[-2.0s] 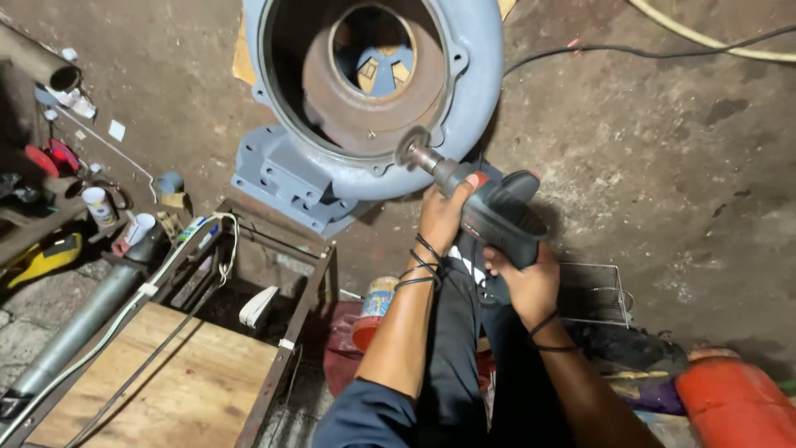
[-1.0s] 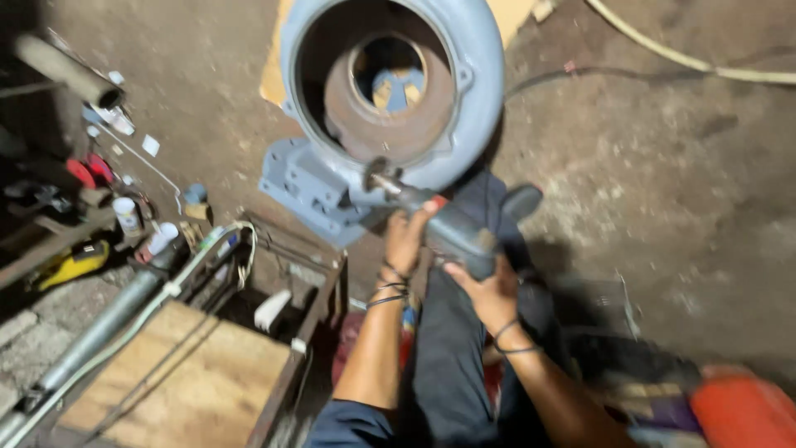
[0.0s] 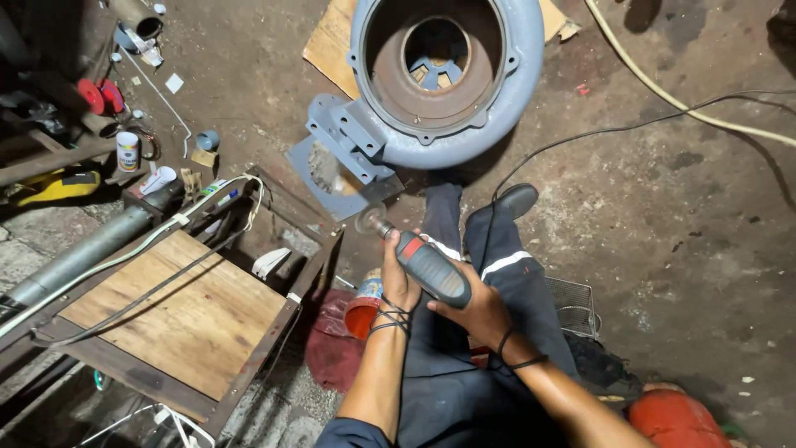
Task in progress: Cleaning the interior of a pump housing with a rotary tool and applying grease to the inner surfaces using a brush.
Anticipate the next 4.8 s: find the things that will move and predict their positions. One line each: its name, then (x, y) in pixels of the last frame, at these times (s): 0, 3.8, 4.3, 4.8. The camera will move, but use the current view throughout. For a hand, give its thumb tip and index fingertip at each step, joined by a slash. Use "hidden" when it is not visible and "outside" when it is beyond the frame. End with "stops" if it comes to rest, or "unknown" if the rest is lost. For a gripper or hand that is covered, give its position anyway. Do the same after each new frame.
corded drill with wire brush: (425, 265) (656, 12) stops
cream air hose with blow gun: (665, 97) hidden (728, 132) (566, 342)

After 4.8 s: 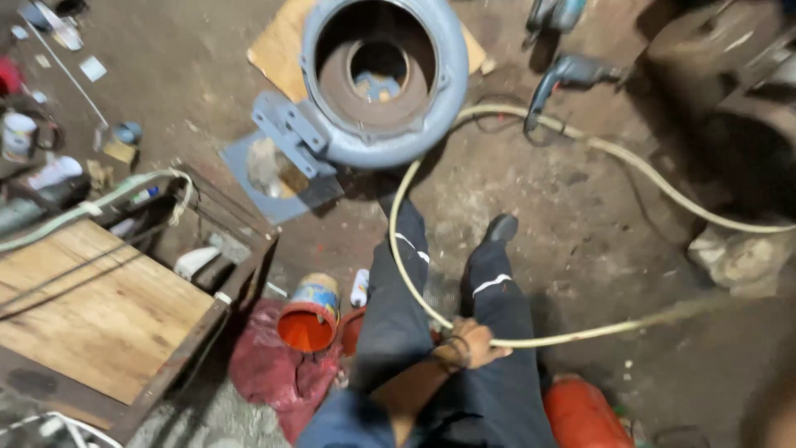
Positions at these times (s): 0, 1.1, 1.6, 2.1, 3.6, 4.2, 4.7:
cream air hose with blow gun: (510, 343) (387, 296) (386, 285) (372, 244) (362, 294) (369, 301) (384, 307)
blue-grey pump housing: (379, 75) (379, 75) (413, 36) outside (372, 44) (370, 63) (364, 70)
left hand: (507, 356)/(483, 347) (381, 181)/(370, 167) (395, 150)/(385, 137) (369, 121)/(360, 130) (361, 169)/(344, 144) (362, 159)/(343, 156) (394, 164)/(380, 174)
right hand: (757, 160)/(740, 150) (400, 156)/(405, 163) (478, 88)/(482, 103) (385, 16)/(390, 39) (383, 143)/(392, 160) (414, 123)/(417, 144) (419, 129)/(433, 149)

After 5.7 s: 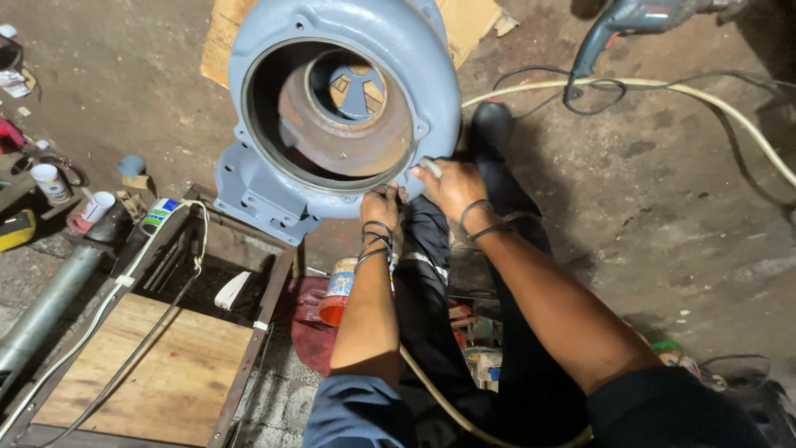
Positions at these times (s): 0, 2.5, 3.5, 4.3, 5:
cream air hose with blow gun: (442, 401) outside (337, 354) (325, 371) (317, 396)
blue-grey pump housing: (341, 109) (333, 82) stops
left hand: (398, 184)/(399, 193) (325, 205)/(296, 187) (432, 363)/(398, 349) (439, 324)/(409, 331) (440, 320)/(411, 329)
right hand: (420, 172)/(431, 180) (374, 284)/(387, 272) (212, 178)/(241, 171) (320, 176)/(349, 168) (344, 134)/(370, 123)

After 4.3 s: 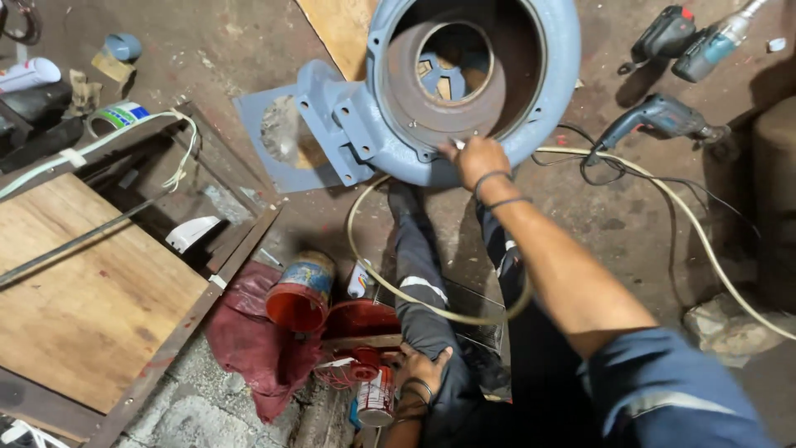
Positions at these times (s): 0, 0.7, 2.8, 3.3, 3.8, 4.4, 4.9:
cream air hose with blow gun: (454, 317) (469, 331) (677, 239) (364, 76) stops
right hand: (448, 141)/(468, 151) (504, 114)/(521, 119) (672, 87)/(699, 70) (601, 320)/(611, 308) (672, 322)/(681, 321) (414, 154)/(439, 150) unknown

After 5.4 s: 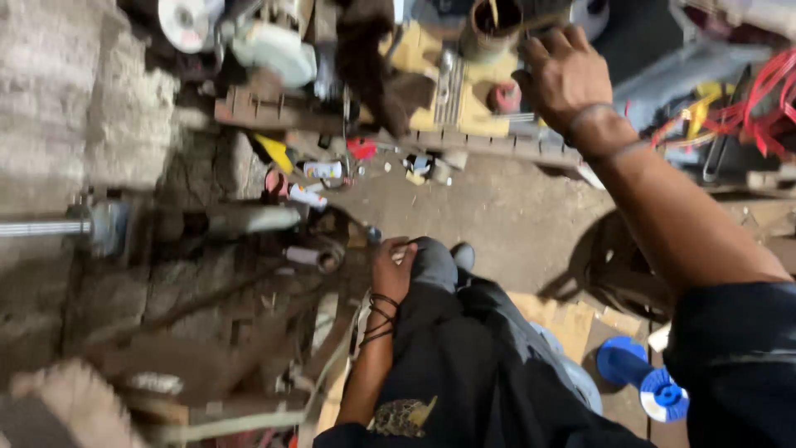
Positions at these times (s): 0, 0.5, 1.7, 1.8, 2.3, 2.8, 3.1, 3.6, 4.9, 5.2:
jar of red grease: (494, 25) (485, 72) (588, 405) (585, 428) (646, 420) (617, 373) (607, 358) (602, 331) (592, 316) (591, 316)
wooden grease applicator stick: (535, 22) (499, 78) (555, 408) (549, 431) (564, 411) (541, 382) (529, 373) stops
left hand: (415, 246)/(405, 240) (489, 115)/(451, 65) (546, 383)/(577, 334) (539, 398)/(583, 369) (568, 384)/(631, 384) (565, 366)/(619, 365) (560, 354)/(614, 360) (566, 328)/(615, 324) (553, 312)/(599, 307) (552, 311)/(598, 307)
right hand: (526, 70)/(532, 49) (532, 64)/(539, 66) (550, 418)/(550, 421) (537, 446)/outside (541, 433)/(544, 426) (522, 395)/(520, 386) (507, 377)/(509, 380) (506, 385)/(509, 387) (513, 375)/(517, 379) (513, 382)/(513, 384)

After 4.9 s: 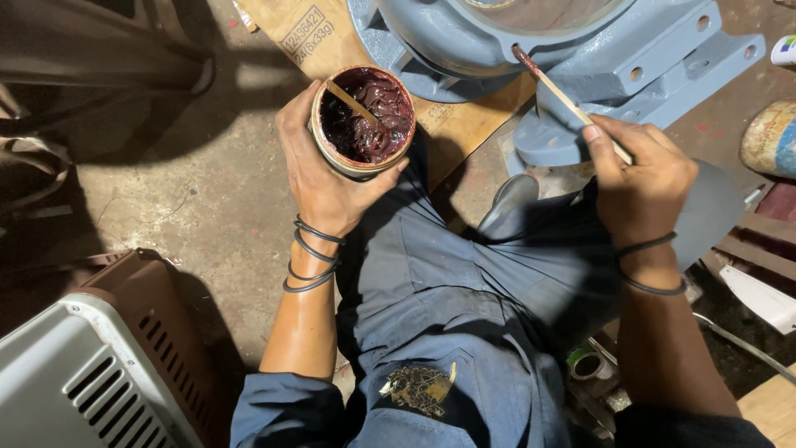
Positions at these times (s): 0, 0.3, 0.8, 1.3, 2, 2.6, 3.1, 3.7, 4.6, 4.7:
jar of red grease: (363, 121) (364, 122) (367, 121) (369, 123) (365, 120) (366, 121) (369, 124) (365, 124) (365, 154) (379, 147)
wooden grease applicator stick: (567, 101) (584, 93) (567, 88) (565, 98) (556, 94) (553, 97) (589, 98) (543, 109) (519, 144) (540, 137)
left hand: (408, 157)/(320, 86) (408, 159)/(321, 87) (410, 160)/(325, 88) (408, 159)/(326, 85) (407, 159)/(322, 84) (408, 163)/(324, 87) (409, 164)/(326, 88) (404, 164)/(323, 87) (399, 192)/(332, 104) (404, 201)/(340, 115)
right hand: (596, 129)/(599, 113) (621, 122)/(620, 117) (609, 116)/(585, 131) (609, 119)/(586, 135) (592, 117)/(587, 125) (578, 127)/(587, 111) (621, 145)/(616, 139) (547, 157)/(517, 179) (516, 190)/(511, 173) (528, 198)/(520, 181)

